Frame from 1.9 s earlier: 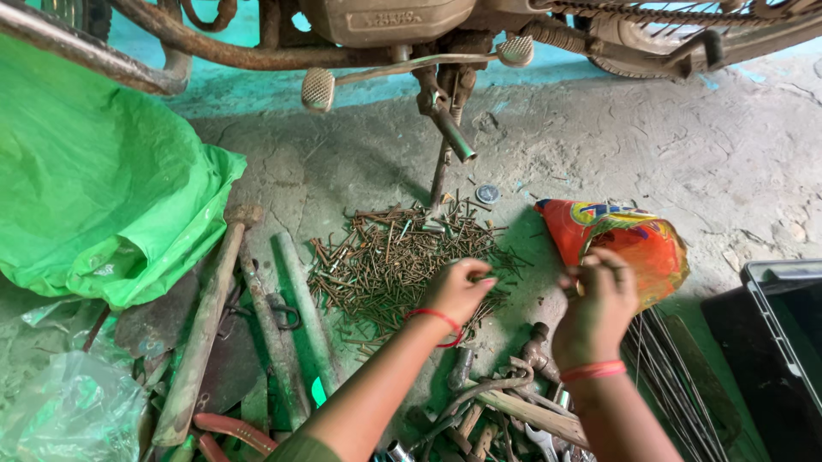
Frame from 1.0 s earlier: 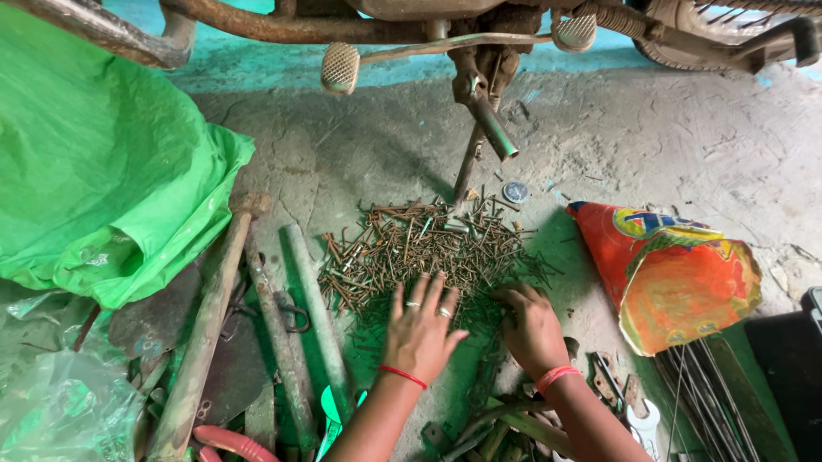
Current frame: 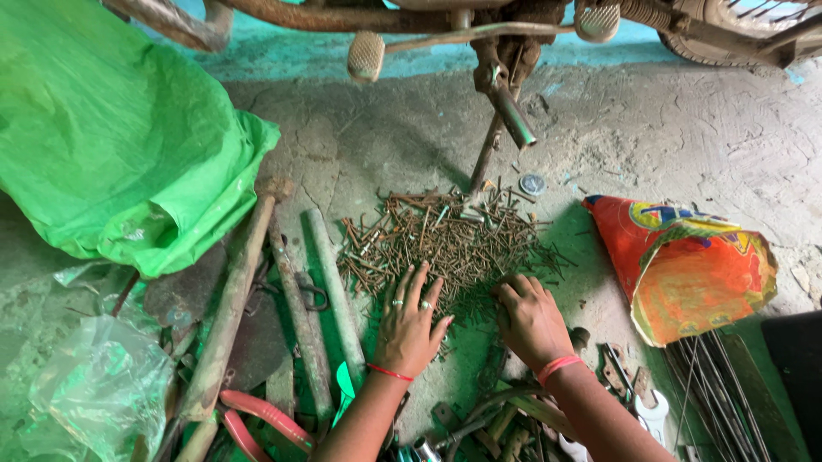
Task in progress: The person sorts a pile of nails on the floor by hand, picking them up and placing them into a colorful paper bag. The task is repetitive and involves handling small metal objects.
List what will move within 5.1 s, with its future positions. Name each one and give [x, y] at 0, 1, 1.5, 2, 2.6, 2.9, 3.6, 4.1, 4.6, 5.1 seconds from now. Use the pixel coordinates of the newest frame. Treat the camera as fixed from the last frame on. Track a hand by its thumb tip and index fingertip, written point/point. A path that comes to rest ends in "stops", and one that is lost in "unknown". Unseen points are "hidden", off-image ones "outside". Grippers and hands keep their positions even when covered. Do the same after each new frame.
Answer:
handful of rusty nails: hidden hidden hidden hidden hidden hidden [402, 271] [379, 257] [466, 267] [449, 259]
left hand: [449, 317]/[437, 276] [455, 318]/[443, 279] [458, 317]/[446, 277] [455, 315]/[444, 276] [465, 289]/[425, 253] [481, 321]/[470, 277] [405, 281]/[410, 264] [388, 241]/[390, 241] [474, 275]/[463, 275] [461, 251]/[457, 256]

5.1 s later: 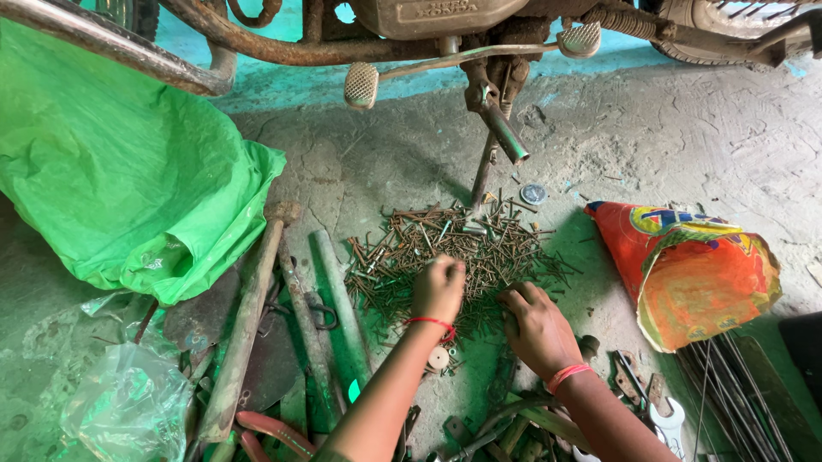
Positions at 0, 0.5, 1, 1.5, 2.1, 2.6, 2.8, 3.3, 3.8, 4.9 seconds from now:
handful of rusty nails: [451, 269] [378, 275] [362, 258] [347, 242] [378, 250] [390, 243] [389, 255] [361, 251] [383, 269] [480, 305]
left hand: [461, 260]/[459, 265] [394, 265]/[383, 277] [361, 251]/[351, 257] [354, 237]/[347, 245] [396, 246]/[384, 265] [407, 248]/[398, 252] [394, 245]/[392, 252] [386, 244]/[366, 258] [392, 281]/[386, 277] [479, 289]/[473, 289]
right hand: [507, 314]/[500, 296] [508, 316]/[502, 300] [506, 316]/[502, 301] [507, 315]/[502, 302] [507, 316]/[502, 305] [507, 317]/[503, 306] [507, 317]/[503, 306] [508, 318]/[504, 307] [507, 317]/[502, 307] [500, 286]/[472, 284]

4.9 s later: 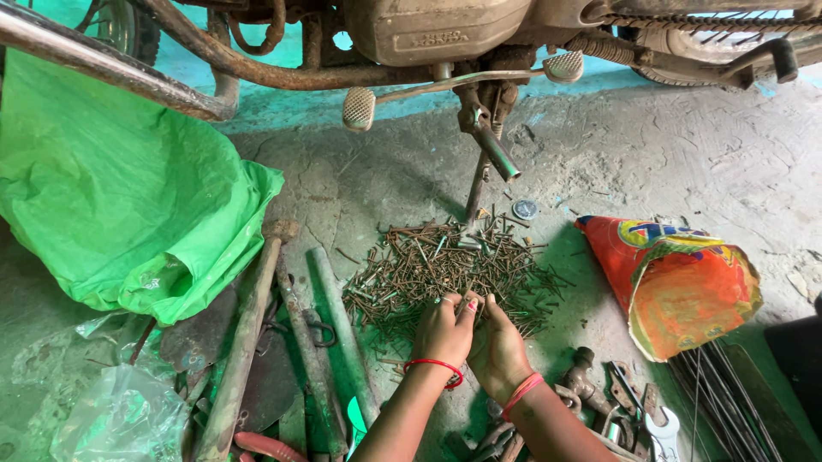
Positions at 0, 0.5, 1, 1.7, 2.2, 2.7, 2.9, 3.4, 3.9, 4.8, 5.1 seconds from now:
orange printed bag: [673, 280] [673, 280] [673, 280] [673, 280] [673, 280] [673, 280] [667, 265] [661, 260] [652, 264] [669, 266] [669, 266]
handful of rusty nails: [473, 316] [488, 330] [530, 295] [495, 323] [524, 336] [642, 308] [648, 295] [647, 292] [651, 279] hidden hidden
left hand: [472, 300]/[466, 300] [482, 310]/[482, 318] [467, 321]/[460, 319] [462, 295]/[469, 289] [510, 307]/[514, 295] [617, 288]/[598, 284] [654, 297]/[627, 297] [643, 302]/[619, 287] [609, 309]/[603, 294] [442, 322]/[439, 306] [426, 349]/[422, 334]
right hand: [492, 297]/[465, 295] [504, 306]/[488, 303] [508, 293]/[514, 292] [488, 311]/[485, 317] [514, 307]/[504, 321] [661, 286]/[644, 275] [665, 289]/[650, 270] [664, 264]/[651, 253] [674, 262]/[656, 250] [534, 314]/[530, 308] [487, 337]/[481, 325]

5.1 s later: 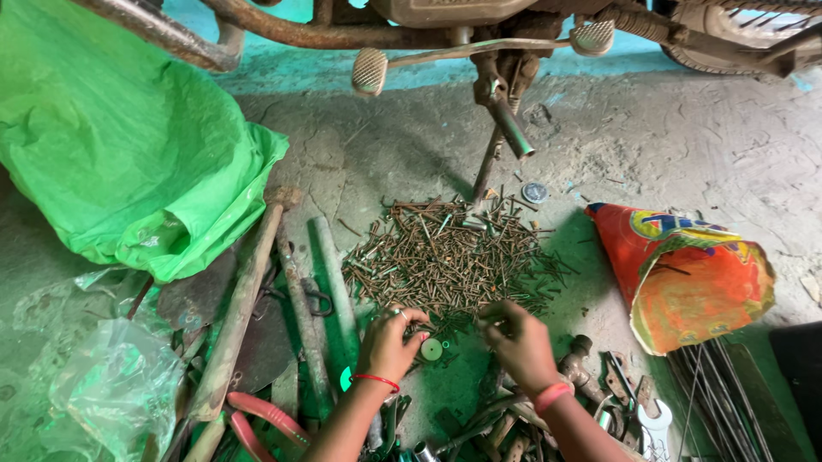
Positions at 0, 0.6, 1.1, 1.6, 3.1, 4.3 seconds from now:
handful of rusty nails: hidden [424, 350] [415, 336] [417, 329] [407, 320] [373, 313]
left hand: [425, 333]/[422, 318] [438, 356]/[426, 344] [427, 340]/[423, 325] [425, 333]/[423, 320] [427, 319]/[418, 317] [363, 279]/[373, 296]
right hand: [487, 326]/[482, 314] [478, 320]/[475, 313] [481, 319]/[480, 310] [478, 321]/[475, 311] [481, 321]/[477, 310] [409, 355]/[419, 346]

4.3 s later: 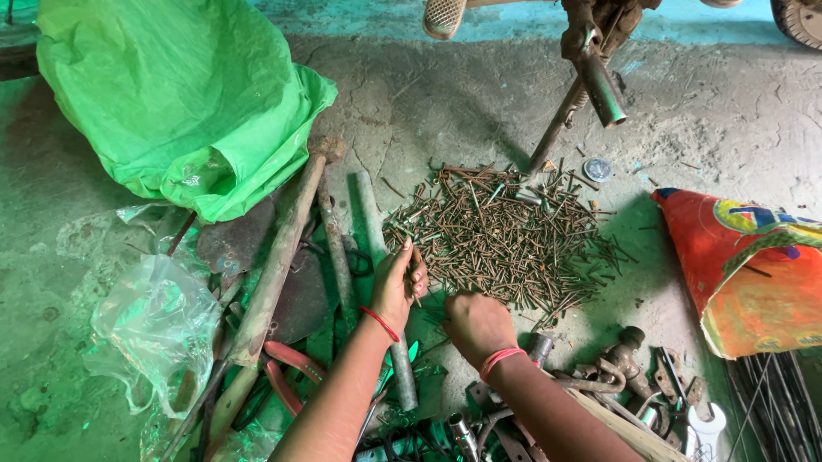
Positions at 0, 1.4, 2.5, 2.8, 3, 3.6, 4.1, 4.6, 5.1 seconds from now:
handful of rusty nails: [414, 278] [418, 282] [416, 270] [434, 295] [433, 298] [419, 277] [421, 286] [432, 275] [478, 265]
left hand: [406, 241]/[414, 261] [420, 247]/[423, 264] [442, 278]/[428, 273] [444, 309]/[437, 295] [430, 306]/[429, 306] [419, 273]/[423, 281] [414, 254]/[420, 277] [421, 247]/[429, 261] [464, 236]/[474, 251]
right hand: [445, 325]/[456, 318] [438, 334]/[451, 323] [449, 308]/[443, 302] [506, 267]/[503, 266] [524, 271]/[516, 270] [459, 296]/[468, 292] [458, 300]/[470, 291] [494, 287]/[489, 290] [514, 279]/[500, 291]

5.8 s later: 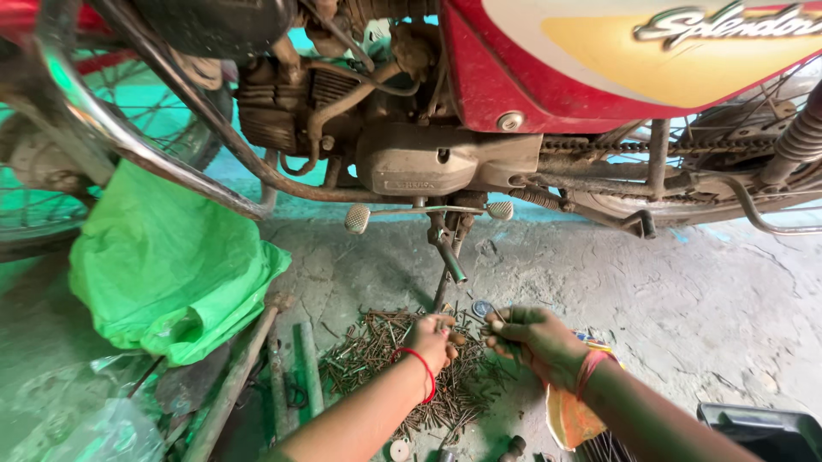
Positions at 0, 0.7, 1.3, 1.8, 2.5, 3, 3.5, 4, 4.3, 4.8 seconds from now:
orange printed bag: [581, 400] [581, 400] [581, 400] [599, 346] [589, 347] stops
handful of rusty nails: [455, 339] [517, 366] [571, 371] [578, 371] [577, 370] [582, 355] hidden hidden hidden hidden
left hand: [441, 332]/[452, 327] [504, 327]/[509, 341] [549, 307]/[566, 333] [551, 353]/[552, 363] [546, 358]/[543, 336] [547, 358]/[551, 338] [554, 362]/[556, 340] [485, 356]/[484, 350] [455, 360]/[460, 351] [452, 388]/[463, 382]
right hand: [496, 321]/[487, 321] [569, 339]/[551, 339] [577, 342]/[569, 328] [591, 354]/[577, 356] [579, 362]/[572, 363] [579, 347]/[572, 328] [574, 348]/[570, 326] [520, 344]/[519, 349] [494, 358]/[491, 354] [486, 391]/[474, 371]

